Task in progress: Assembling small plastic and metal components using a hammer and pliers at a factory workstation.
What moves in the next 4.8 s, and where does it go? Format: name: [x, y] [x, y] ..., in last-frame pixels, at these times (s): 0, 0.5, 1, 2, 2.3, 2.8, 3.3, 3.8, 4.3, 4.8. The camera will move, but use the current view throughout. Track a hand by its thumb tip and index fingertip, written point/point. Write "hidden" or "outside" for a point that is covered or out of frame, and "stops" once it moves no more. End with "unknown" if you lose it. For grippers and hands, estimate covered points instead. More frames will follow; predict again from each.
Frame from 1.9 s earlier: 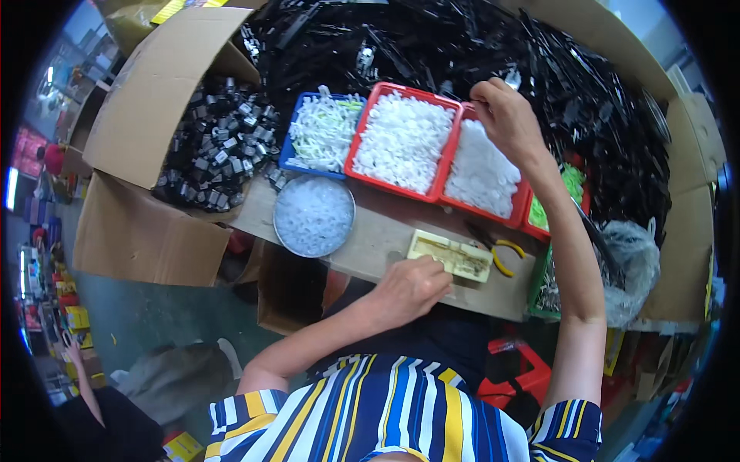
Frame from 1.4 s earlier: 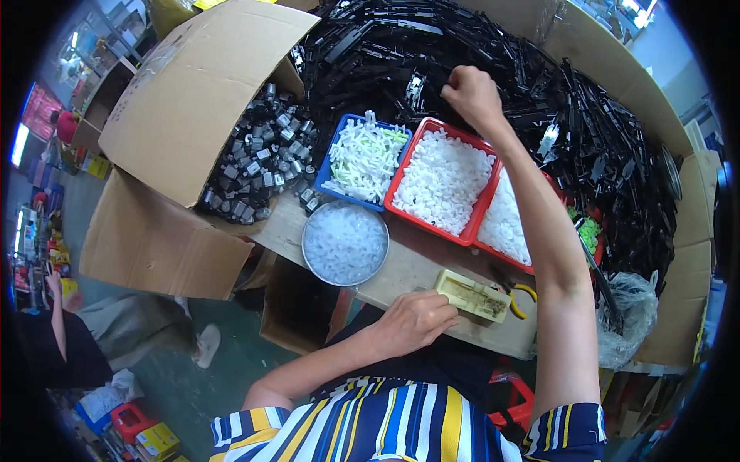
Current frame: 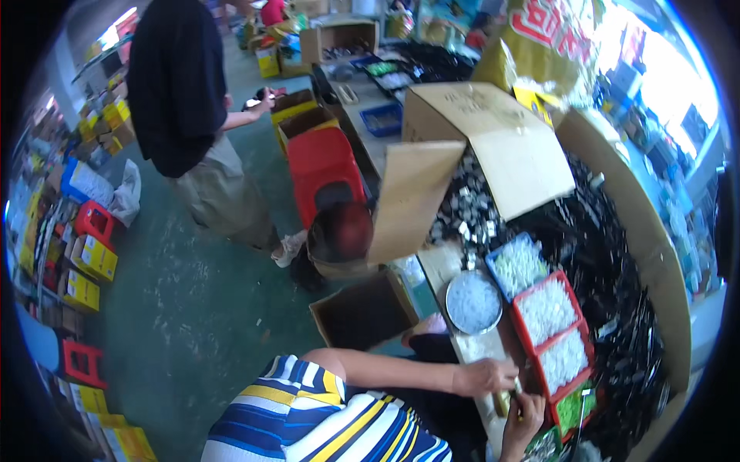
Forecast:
long black plastic housing: [515, 400] [507, 377] [506, 374] [503, 374] [503, 376] [515, 370] [514, 375] stops
small gray and black block: hidden hidden hidden hidden [480, 204] [538, 329] [540, 371] [520, 367] [513, 369] [512, 367]
left hand: [502, 390]/[504, 386] [490, 332]/[498, 326] [458, 264]/[461, 260] [477, 205]/[475, 202] [482, 193]/[483, 192] [530, 314]/[534, 317] [529, 358]/[527, 361] [513, 356]/[507, 356] [501, 363]/[497, 359] [500, 368]/[498, 358]
right hand: [516, 403]/[520, 399] [506, 396]/[511, 387] [507, 393]/[511, 385] [500, 398]/[506, 386] [501, 399]/[506, 388] [523, 362]/[532, 357] [522, 371]/[537, 359] [504, 375]/[516, 368] [499, 374]/[509, 370] [499, 380]/[510, 372]

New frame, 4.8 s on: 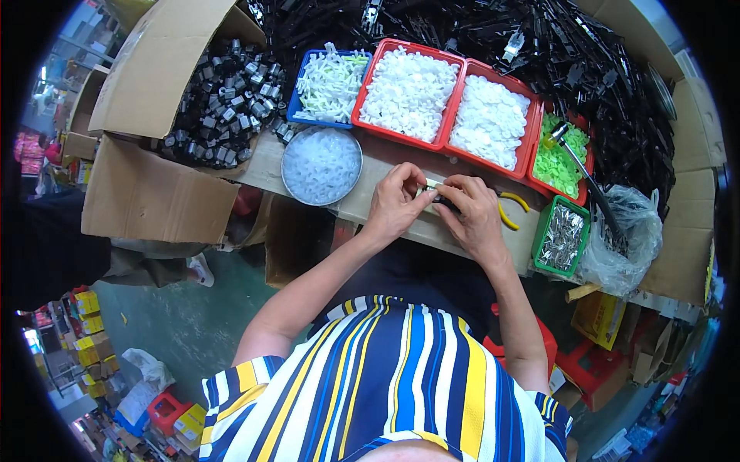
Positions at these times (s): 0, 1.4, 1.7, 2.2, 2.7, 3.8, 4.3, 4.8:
long black plastic housing: [445, 201] [471, 208] stops
small white plastic gear: hidden [447, 165] [473, 200] [477, 217] [474, 217] [454, 216] [446, 201] [441, 198]
thin metal pin: hidden hidden [569, 243] [484, 218] [477, 219] [456, 216] [448, 201] [446, 199]
left hand: [432, 194]/[420, 186] [441, 157]/[442, 155] [463, 190]/[466, 191] [466, 209]/[470, 206] [463, 214]/[467, 201] [452, 225]/[458, 205] [433, 223]/[438, 204] [435, 220]/[442, 204]
right hand: [442, 208]/[444, 191] [567, 233]/[571, 233] [553, 224]/[555, 222] [489, 219]/[494, 215] [478, 227]/[484, 219] [460, 219]/[463, 213] [452, 205]/[457, 201] [455, 204]/[458, 198]

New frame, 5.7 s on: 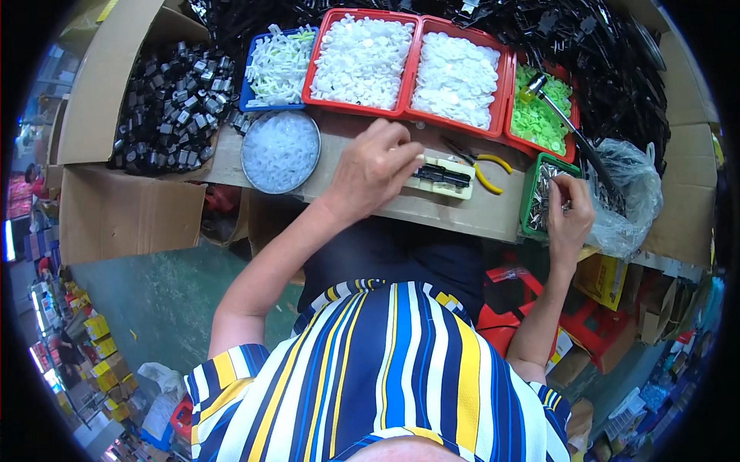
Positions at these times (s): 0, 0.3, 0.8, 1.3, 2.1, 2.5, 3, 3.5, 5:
flat white plastic gear: hidden hidden hidden [464, 129] [462, 139] [467, 151] [444, 156] [419, 171] hidden
thin metal pin: hidden hidden [564, 191] [474, 143] [464, 140] [465, 153] [445, 157] [423, 171] hidden
left hand: [415, 162]/[418, 150] [438, 106]/[442, 100] [448, 98]/[445, 93] [463, 126]/[460, 123] [455, 146]/[454, 139] [450, 158]/[458, 150] [430, 163]/[434, 153] [410, 193]/[420, 183] [404, 200]/[413, 175]
right hand: [552, 184]/[556, 179] [556, 190]/[560, 189] [563, 196]/[566, 190] [482, 152]/[484, 142] [469, 153]/[471, 144] [467, 156]/[471, 144] [447, 163]/[446, 155] [433, 174]/[436, 171] [434, 176]/[436, 172]

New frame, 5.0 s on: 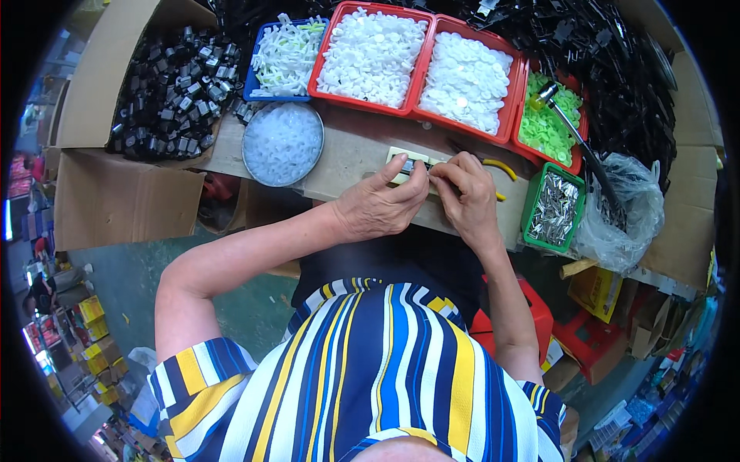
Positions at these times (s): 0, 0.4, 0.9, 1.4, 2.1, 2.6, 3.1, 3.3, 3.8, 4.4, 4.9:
small green plastic gear: hidden hidden hidden hidden [518, 163] [498, 171] [481, 181] [478, 188] [462, 170] [435, 173] [431, 168]
thin metal pin: hidden hidden hidden [560, 194] [525, 169] [499, 174] [485, 182] [481, 190] [465, 172] hidden hidden
left hand: [405, 200]/[416, 175] [410, 197]/[420, 176] [479, 173]/[485, 161] [523, 136]/[524, 132] [511, 168]/[508, 164] [486, 178]/[488, 169] [475, 194]/[480, 170] [474, 200]/[482, 179] [458, 185]/[467, 162] [418, 198]/[428, 183] [418, 194]/[429, 180]
right hand: [437, 178]/[439, 174] [439, 179]/[440, 174] [558, 202]/[561, 199] [561, 203]/[564, 198] [526, 176]/[534, 169] [505, 179]/[511, 170] [491, 184]/[493, 173] [486, 191]/[488, 182] [469, 177]/[470, 173] [445, 177]/[449, 173] [445, 177]/[445, 170]

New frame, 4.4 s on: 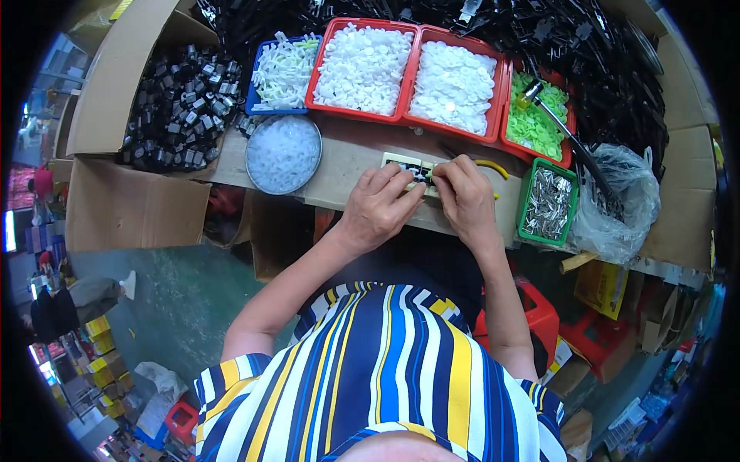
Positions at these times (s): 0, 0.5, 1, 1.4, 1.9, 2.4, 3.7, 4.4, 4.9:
small whitish plastic lever: hidden hidden hidden hidden hidden hidden [443, 154] [453, 156] [453, 171]
left hand: [414, 201]/[422, 186] [414, 198]/[423, 183] [408, 200]/[416, 184] [411, 200]/[416, 185] [338, 127]/[334, 113] [279, 71]/[281, 61] [433, 141]/[427, 139] [447, 170]/[431, 163] [451, 182]/[443, 177]
right hand: [438, 179]/[441, 176] [438, 180]/[438, 173] [433, 193]/[431, 181] [594, 205]/[594, 201] [600, 200]/[610, 193] [620, 207]/[619, 201] [470, 148]/[465, 152] [459, 157]/[459, 147] [456, 172]/[458, 163]

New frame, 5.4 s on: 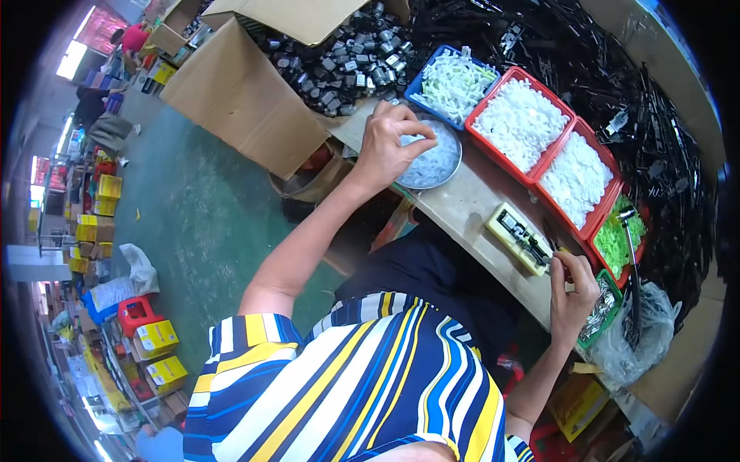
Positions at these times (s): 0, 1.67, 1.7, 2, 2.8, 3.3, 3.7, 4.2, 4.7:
flat gray plastic strip: hidden [541, 240] [541, 240] [522, 232] [530, 238] [532, 245] [539, 254] stops
translucent white cross-shaped piece: hidden hidden hidden [477, 184] [508, 216] [519, 231] [525, 240] [520, 239] [527, 242]
left hand: [432, 146]/[429, 140] [419, 170]/[422, 164] [420, 169]/[423, 162] [462, 187]/[463, 176] [502, 217]/[503, 211] [515, 234]/[518, 222] [514, 238]/[521, 225] [510, 240]/[517, 230] [519, 246]/[526, 235]
right hand: [557, 260]/[560, 257] [543, 247]/[546, 234] [544, 247]/[547, 235] [532, 244]/[532, 230] [535, 250]/[536, 236] [541, 257]/[540, 245] [550, 264]/[550, 256] [541, 262]/[541, 254] [537, 264]/[545, 256]

